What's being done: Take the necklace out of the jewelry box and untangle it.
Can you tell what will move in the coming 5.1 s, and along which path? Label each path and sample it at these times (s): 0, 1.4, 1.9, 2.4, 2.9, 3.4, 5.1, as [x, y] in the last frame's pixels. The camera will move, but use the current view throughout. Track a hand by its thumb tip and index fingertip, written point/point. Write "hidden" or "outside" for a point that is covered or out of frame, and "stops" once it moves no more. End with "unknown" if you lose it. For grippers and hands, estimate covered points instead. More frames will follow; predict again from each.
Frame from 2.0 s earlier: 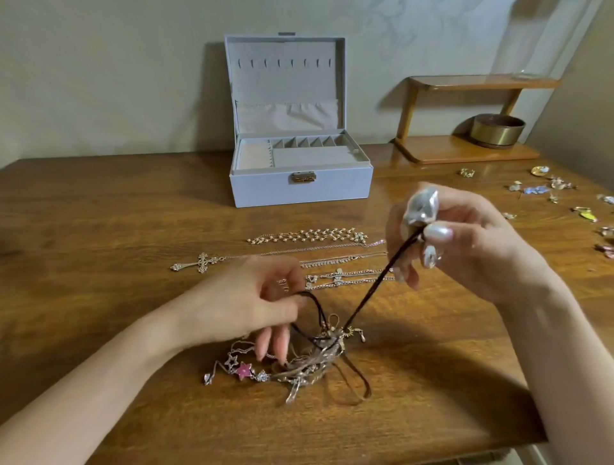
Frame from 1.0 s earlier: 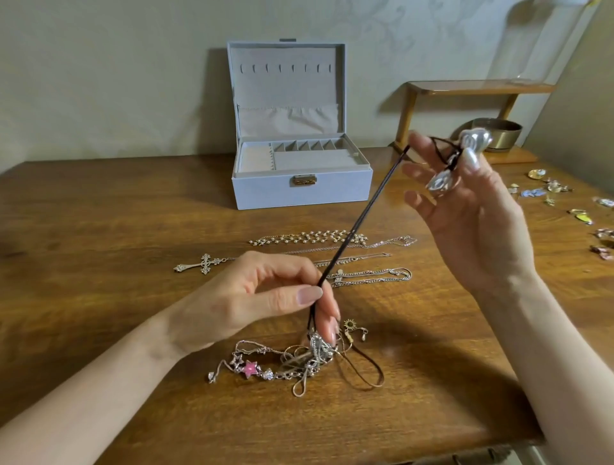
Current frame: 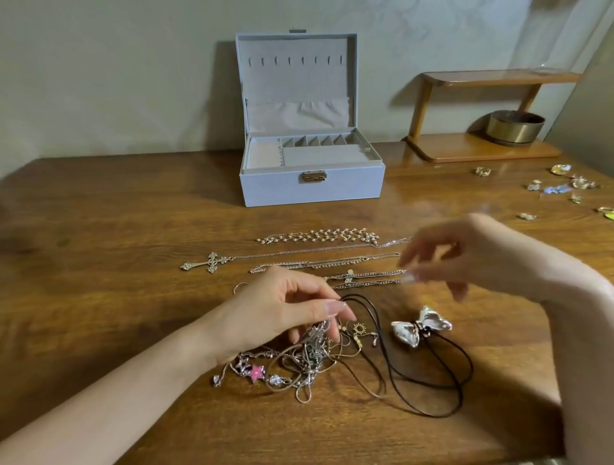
black cord necklace with silver butterfly pendant: [422, 340] [427, 339] [428, 335] [424, 335] [423, 335] [423, 336] [430, 329]
tangled bunch of chains with pink star charm: [302, 355] [322, 340] [322, 339] [317, 335] [313, 336] [309, 335] hidden
left hand: [348, 307]/[357, 322] [334, 308]/[320, 294] [327, 307]/[331, 294] [334, 297]/[330, 292] [332, 289]/[332, 289] [333, 300]/[328, 288] unknown
right hand: [407, 286]/[397, 271] [352, 309]/[360, 312] [360, 308]/[379, 312] [356, 297]/[363, 300] [351, 294]/[348, 290] [349, 307]/[350, 306] [381, 277]/[399, 278]

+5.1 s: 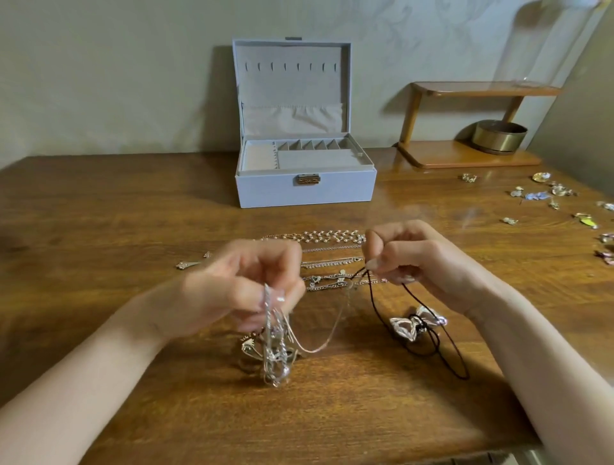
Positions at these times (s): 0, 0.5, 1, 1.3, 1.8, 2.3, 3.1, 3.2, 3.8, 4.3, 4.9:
black cord necklace with silver butterfly pendant: [417, 324] [426, 326] [413, 324] [406, 328] [403, 345] [364, 398] [338, 348] [334, 355] [321, 343] [322, 352] outside
tangled bunch of chains with pink star charm: hidden [282, 366] [294, 387] [277, 374] stops
right hand: [372, 275]/[389, 276] [363, 257]/[368, 266] [364, 250]/[372, 263] [350, 270]/[352, 275] [358, 269]/[352, 249] [406, 307]/[398, 286] [437, 297]/[440, 288] [434, 308]/[440, 293] [424, 276]/[433, 270] [423, 278]/[433, 273] [280, 379]/[290, 360]

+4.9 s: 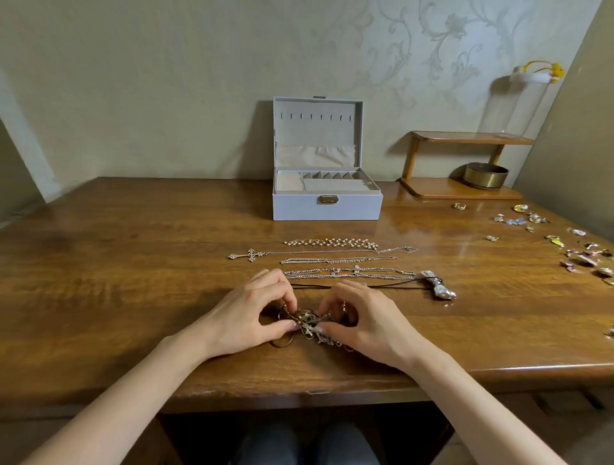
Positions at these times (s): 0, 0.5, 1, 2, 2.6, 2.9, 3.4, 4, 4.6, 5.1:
tangled bunch of chains with pink star charm: [310, 326] [321, 321] [329, 310] [322, 317] [330, 317] [334, 319] [328, 317] [322, 324] [321, 329] [321, 329]
thin silver chain necklace with bow pendant: hidden hidden hidden [304, 324] [306, 325] [315, 274] [365, 237] [403, 244] [343, 283] [305, 259]
left hand: [299, 324]/[294, 313] [298, 309]/[290, 305] [267, 276]/[259, 277] [296, 325]/[293, 322] [303, 321]/[304, 313] [326, 276]/[333, 262] [327, 286]/[333, 290] [324, 290]/[322, 299] [329, 256]/[325, 256] [256, 254]/[254, 255]
right hand: [313, 328]/[320, 316] [340, 304]/[341, 299] [368, 286]/[355, 281] [324, 326]/[333, 320] [307, 319]/[303, 318] [316, 271]/[317, 264] [407, 206]/[411, 186] [480, 200]/[496, 173] [324, 256]/[326, 255] [328, 262]/[328, 272]

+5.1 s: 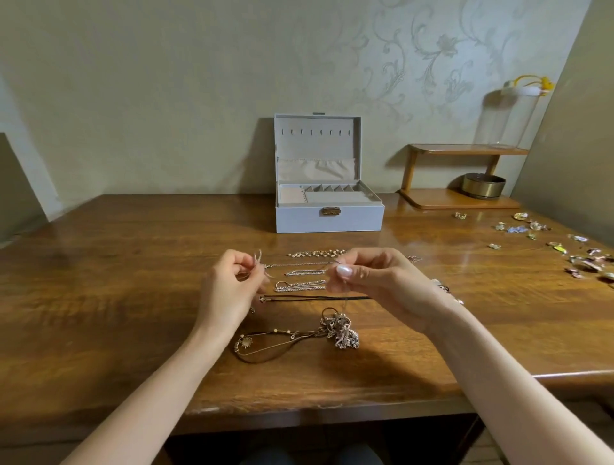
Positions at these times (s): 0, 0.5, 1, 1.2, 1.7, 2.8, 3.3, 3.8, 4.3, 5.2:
tangled bunch of chains with pink star charm: [331, 332] [331, 332] [331, 332] [331, 332] [331, 332] [331, 332] [331, 332] [331, 332] [331, 332] [364, 362]
thin silver chain necklace with bow pendant: [312, 268] [328, 265] [366, 275] [348, 285] [332, 281] [338, 319] [336, 286] [330, 298] [343, 318] [345, 316]
left hand: [261, 265]/[259, 266] [329, 275]/[325, 285] [292, 265]/[298, 271] [349, 286]/[347, 295] [335, 264]/[347, 273] [348, 307]/[346, 326] [277, 261]/[281, 272] [238, 282]/[237, 287] [243, 293]/[235, 295] [355, 358]/[343, 341]
right hand: [336, 270]/[337, 280] [334, 225]/[327, 234] [364, 245]/[368, 258] [339, 225]/[345, 242] [329, 237]/[330, 251] [337, 305]/[341, 312] [373, 283]/[382, 293] [424, 288]/[429, 295] [440, 320]/[449, 318] [361, 333]/[368, 330]

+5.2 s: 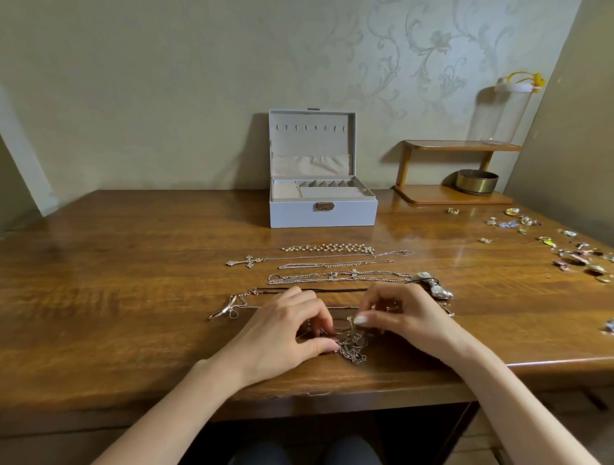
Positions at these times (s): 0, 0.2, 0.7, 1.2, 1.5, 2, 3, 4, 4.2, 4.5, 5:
tangled bunch of chains with pink star charm: [349, 343] [350, 333] [340, 309] [328, 307] [323, 316] [339, 299] [342, 303] [332, 300] [331, 300] [328, 305] [325, 305]
left hand: [346, 347]/[335, 330] [350, 347]/[340, 324] [316, 285]/[312, 285] [332, 285]/[329, 290] [330, 281]/[331, 286] [313, 272]/[321, 280] [326, 286]/[331, 294] [328, 299]/[341, 260] [330, 293]/[334, 267] [322, 285]/[315, 276] [313, 273]/[307, 265]
right hand: [352, 323]/[359, 320] [365, 295]/[372, 295] [363, 260]/[366, 268] [342, 272]/[342, 274] [320, 288]/[333, 290] [357, 267]/[362, 275] [351, 269]/[352, 276] [342, 270]/[343, 277] [348, 264]/[347, 274] [338, 267]/[342, 275] [330, 277]/[335, 271]

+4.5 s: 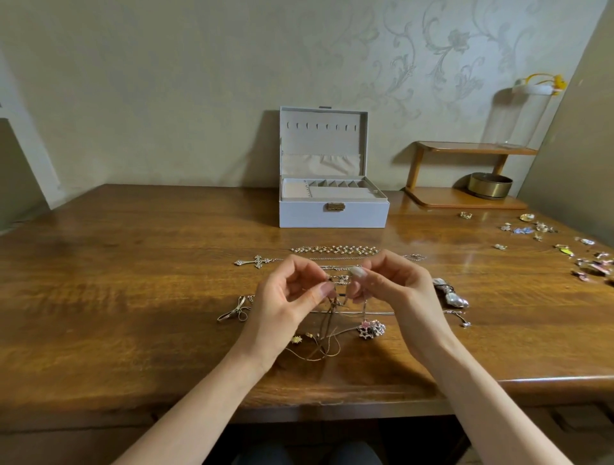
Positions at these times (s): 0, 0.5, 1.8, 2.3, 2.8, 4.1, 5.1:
left hand: [334, 290]/[327, 281] [325, 278]/[319, 269] [342, 298]/[334, 289] [346, 309]/[337, 302] [337, 299]/[333, 293] [346, 300]/[346, 303] [327, 287]/[345, 273]
right hand: [352, 273]/[355, 281] [342, 283]/[347, 276] [347, 296]/[353, 285] [352, 284]/[356, 278] [346, 302]/[348, 297] [345, 307]/[352, 302] [349, 328]/[351, 307]

